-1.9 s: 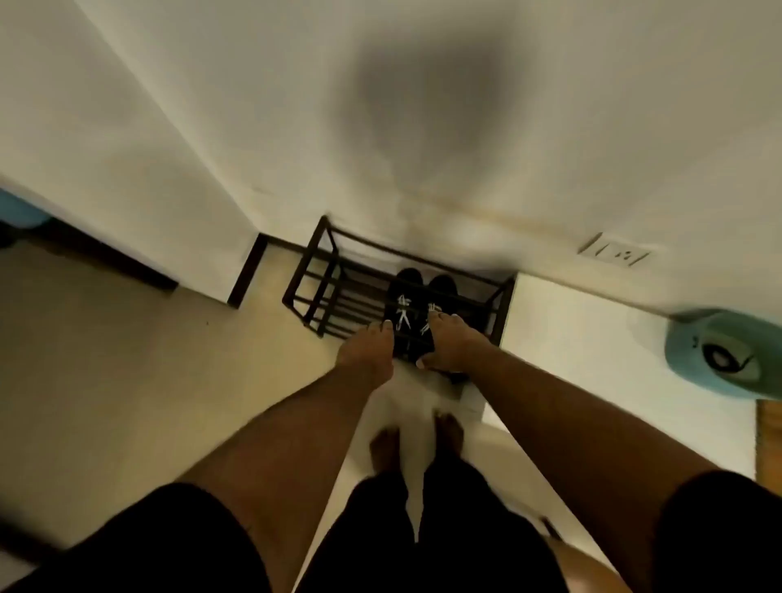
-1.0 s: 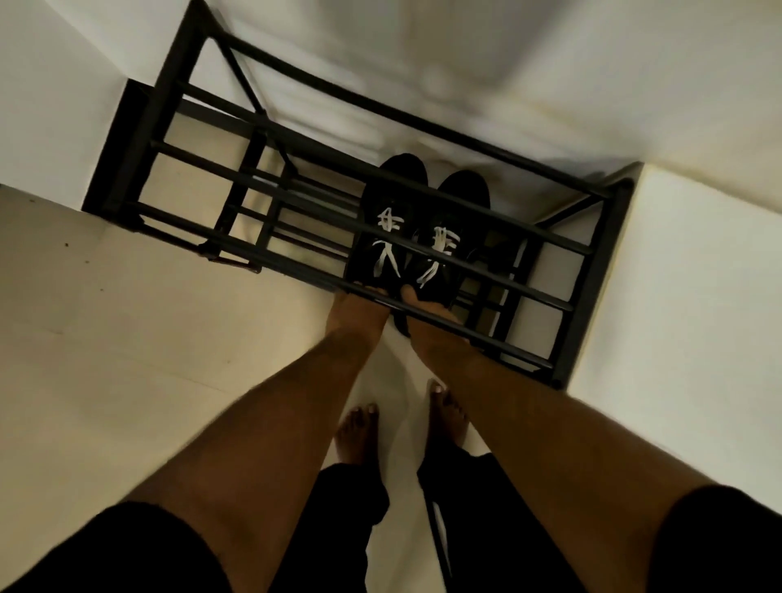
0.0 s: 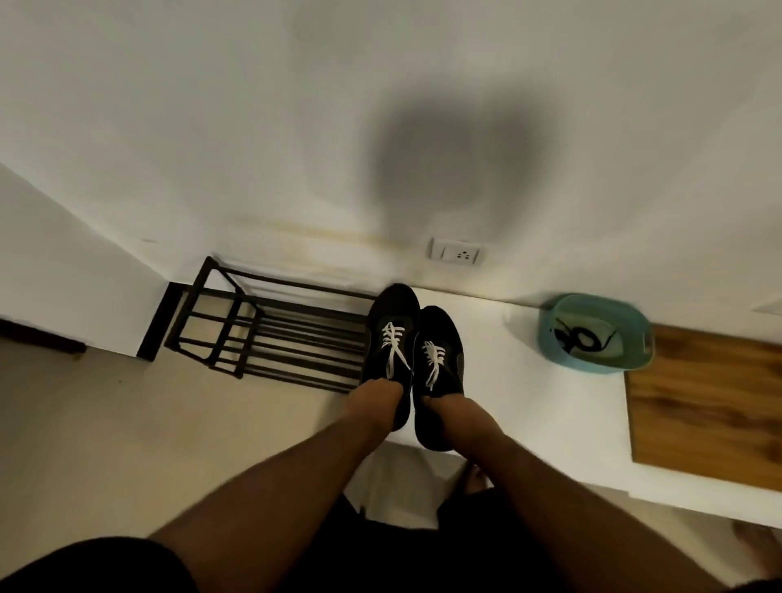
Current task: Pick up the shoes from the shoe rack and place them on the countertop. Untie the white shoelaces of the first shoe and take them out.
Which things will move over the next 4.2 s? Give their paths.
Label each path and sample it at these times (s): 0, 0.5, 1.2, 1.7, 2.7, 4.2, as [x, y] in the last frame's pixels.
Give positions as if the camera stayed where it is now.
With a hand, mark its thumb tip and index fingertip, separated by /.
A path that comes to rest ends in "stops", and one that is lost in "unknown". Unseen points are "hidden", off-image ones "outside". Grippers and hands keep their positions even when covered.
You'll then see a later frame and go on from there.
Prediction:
black sneaker: [391, 352] [441, 362] [443, 383] [424, 387] [454, 361] [484, 474]
black sneaker: [439, 372] [480, 369] [483, 391] [465, 398] [452, 402] [446, 427]
white shoelace: [393, 344] [441, 358] [442, 372] [425, 376] [452, 349] [479, 441]
left hand: [400, 404]/[400, 401] [455, 412]/[450, 405] [446, 431]/[444, 418] [453, 414]/[431, 408] [419, 369]/[432, 353] [474, 444]/[483, 428]
right hand: [433, 415]/[430, 406] [477, 415]/[465, 390] [472, 427]/[464, 399] [451, 439]/[446, 414] [482, 391]/[470, 372] [491, 455]/[487, 438]

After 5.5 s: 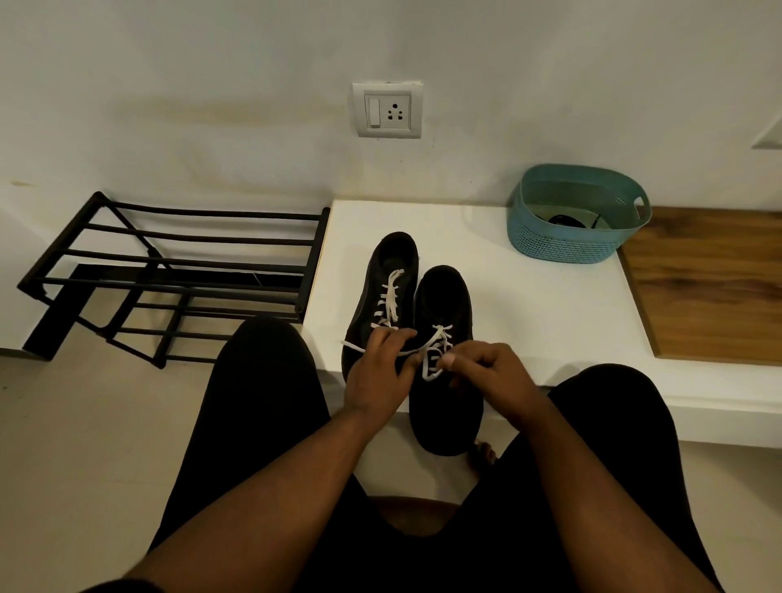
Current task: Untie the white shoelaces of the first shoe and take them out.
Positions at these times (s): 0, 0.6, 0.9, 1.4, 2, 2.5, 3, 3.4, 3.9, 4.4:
left hand: [418, 352]/[412, 330] [442, 351]/[435, 347] [429, 347]/[433, 315] [382, 304]/[384, 309] [432, 330]/[445, 312] [416, 343]/[415, 319] [419, 351]/[417, 318] stops
right hand: [443, 360]/[441, 370] [447, 335]/[446, 331] [447, 322]/[441, 326] [536, 277]/[532, 295] [448, 340]/[450, 340] [449, 336]/[451, 332] [448, 339]/[448, 322] [462, 328]/[462, 320] [458, 327]/[457, 308] [458, 330]/[453, 309]

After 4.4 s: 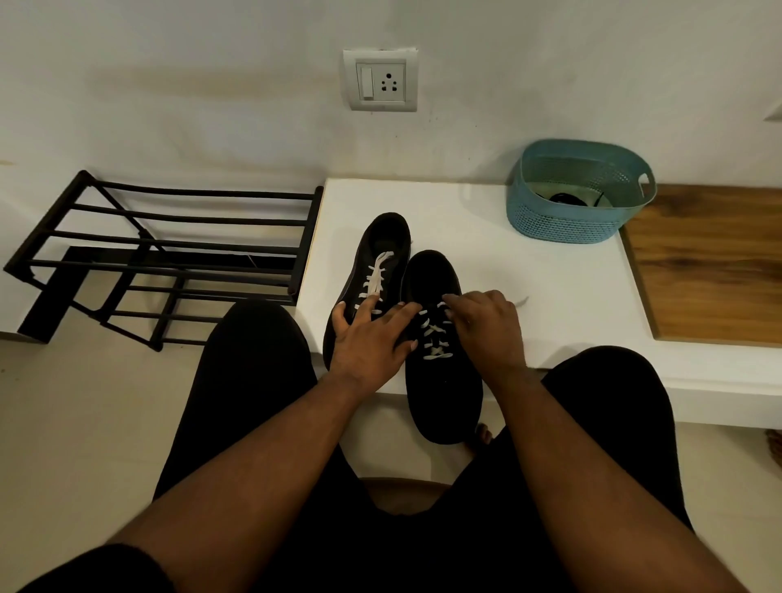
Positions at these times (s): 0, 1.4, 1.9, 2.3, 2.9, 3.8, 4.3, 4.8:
white shoelace: [435, 331] [441, 342] [438, 336] [428, 326] [422, 329] [417, 338] stops
left hand: [414, 334]/[415, 298] [444, 317]/[426, 328] [434, 317]/[428, 311] [398, 296]/[393, 295] [300, 279]/[305, 285] [399, 316]/[386, 314] [401, 320]/[390, 318] [403, 321]/[400, 305]
right hand: [454, 312]/[448, 290] [439, 328]/[443, 309] [438, 325]/[443, 306] [437, 324]/[447, 303] [441, 325]/[449, 301] [423, 325]/[418, 324] [425, 324]/[424, 321] [427, 330]/[423, 324]

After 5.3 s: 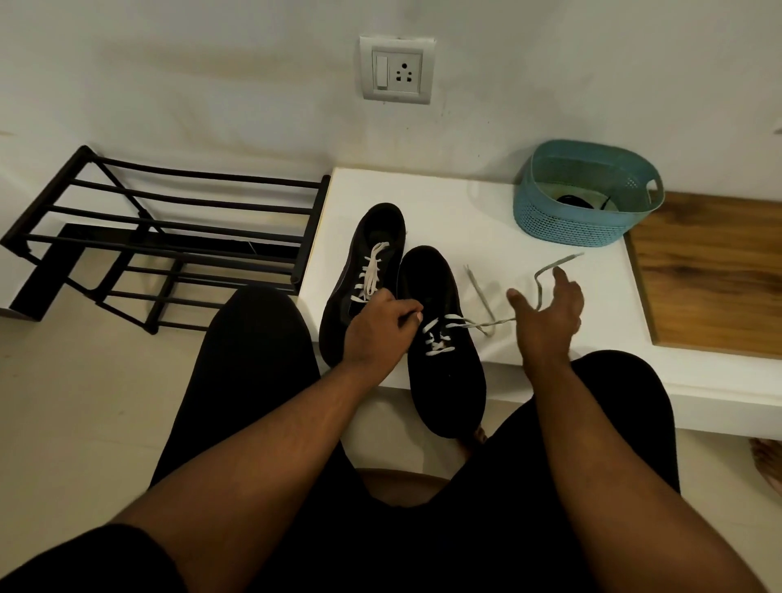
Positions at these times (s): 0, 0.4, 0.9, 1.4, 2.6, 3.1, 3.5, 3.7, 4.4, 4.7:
black sneaker: [441, 342] [443, 342] [438, 342] [437, 331] [437, 329] [433, 329] [434, 327] stops
white shoelace: [447, 329] [443, 332] [441, 329] [445, 319] [427, 322] [429, 328] [432, 323] [430, 328] [428, 327] [438, 320]
left hand: [418, 311]/[421, 305] [439, 313]/[434, 317] [442, 318]/[436, 320] [452, 303]/[450, 299] [353, 268]/[323, 246] [419, 295]/[412, 315] [409, 299]/[399, 316] [413, 299]/[410, 318] [414, 297]/[406, 320] [410, 296]/[397, 317]
right hand: [502, 294]/[534, 271] [449, 335]/[439, 284] [443, 329]/[451, 309] [448, 323]/[457, 304] [447, 325]/[450, 295] [444, 335]/[445, 329] [451, 321]/[451, 323] [443, 321]/[449, 319] [435, 331]/[443, 318] [461, 309]/[463, 310]

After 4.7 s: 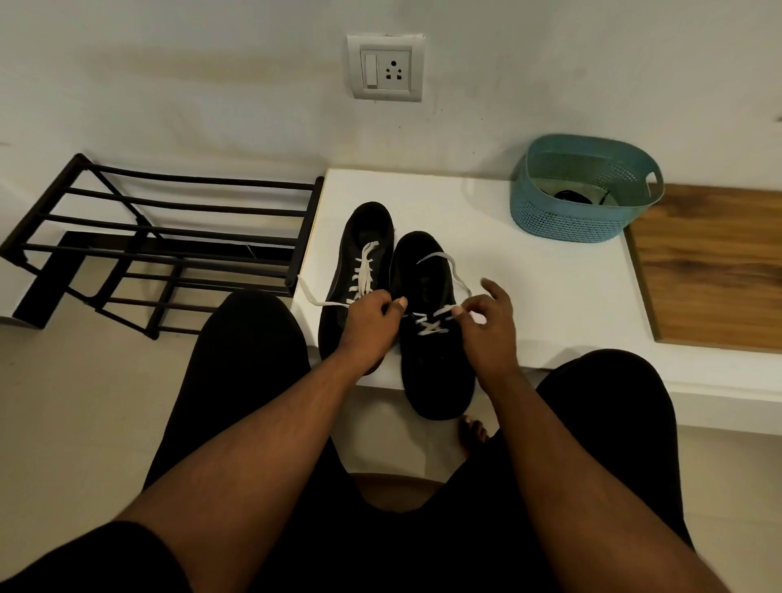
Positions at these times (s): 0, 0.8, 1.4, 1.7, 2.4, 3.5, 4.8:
white shoelace: [433, 322] [431, 324] [428, 324] [445, 319] [448, 317] [440, 330] [438, 318]
left hand: [403, 298]/[390, 320] [408, 296]/[395, 319] [406, 298]/[392, 319] [404, 298]/[389, 320] [404, 299]/[392, 317] [429, 329]/[422, 327] [429, 325]/[429, 309]
right hand: [456, 310]/[457, 311] [446, 319]/[446, 307] [441, 315]/[438, 315] [529, 297]/[528, 292] [539, 267]/[543, 267] [453, 315]/[444, 302] [444, 302]/[444, 293]

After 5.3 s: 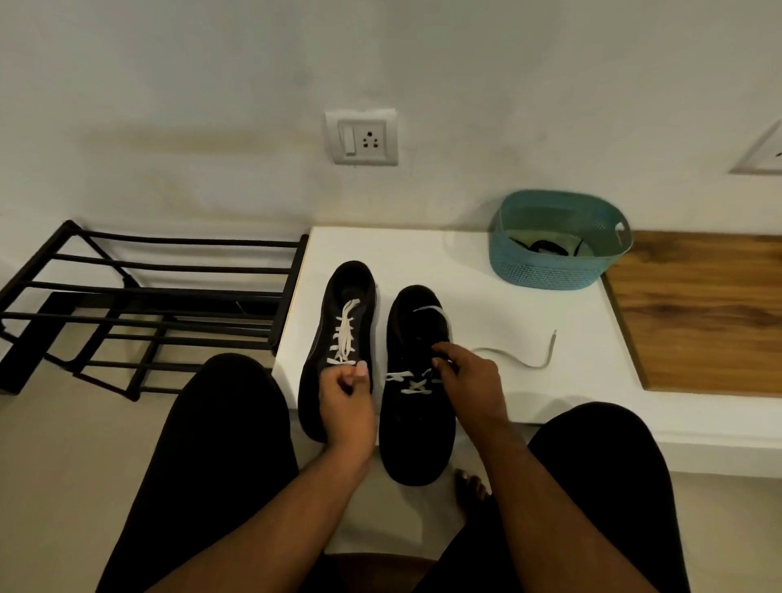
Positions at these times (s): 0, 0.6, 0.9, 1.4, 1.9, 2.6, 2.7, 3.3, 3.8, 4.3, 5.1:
white shoelace: [414, 381] [417, 386] [416, 380] [420, 381] [416, 381] [420, 384] [421, 386] [412, 396] [415, 396] [428, 400] [425, 398]
left hand: [370, 357]/[369, 362] [404, 367]/[387, 348] [386, 351]/[393, 357] [409, 367]/[413, 357] [389, 345]/[395, 348] [418, 400]/[433, 336] [416, 408]/[441, 345] [407, 399]/[432, 337] [407, 411]/[430, 342] stops
right hand: [441, 358]/[435, 342] [434, 355]/[428, 345] [438, 352]/[435, 343] [436, 354]/[429, 345] [440, 349]/[436, 338] [444, 372]/[436, 362] [439, 383]/[429, 376] [417, 403]/[424, 405] [422, 383]/[436, 393] [437, 393]/[454, 416] [478, 334]/[480, 338]

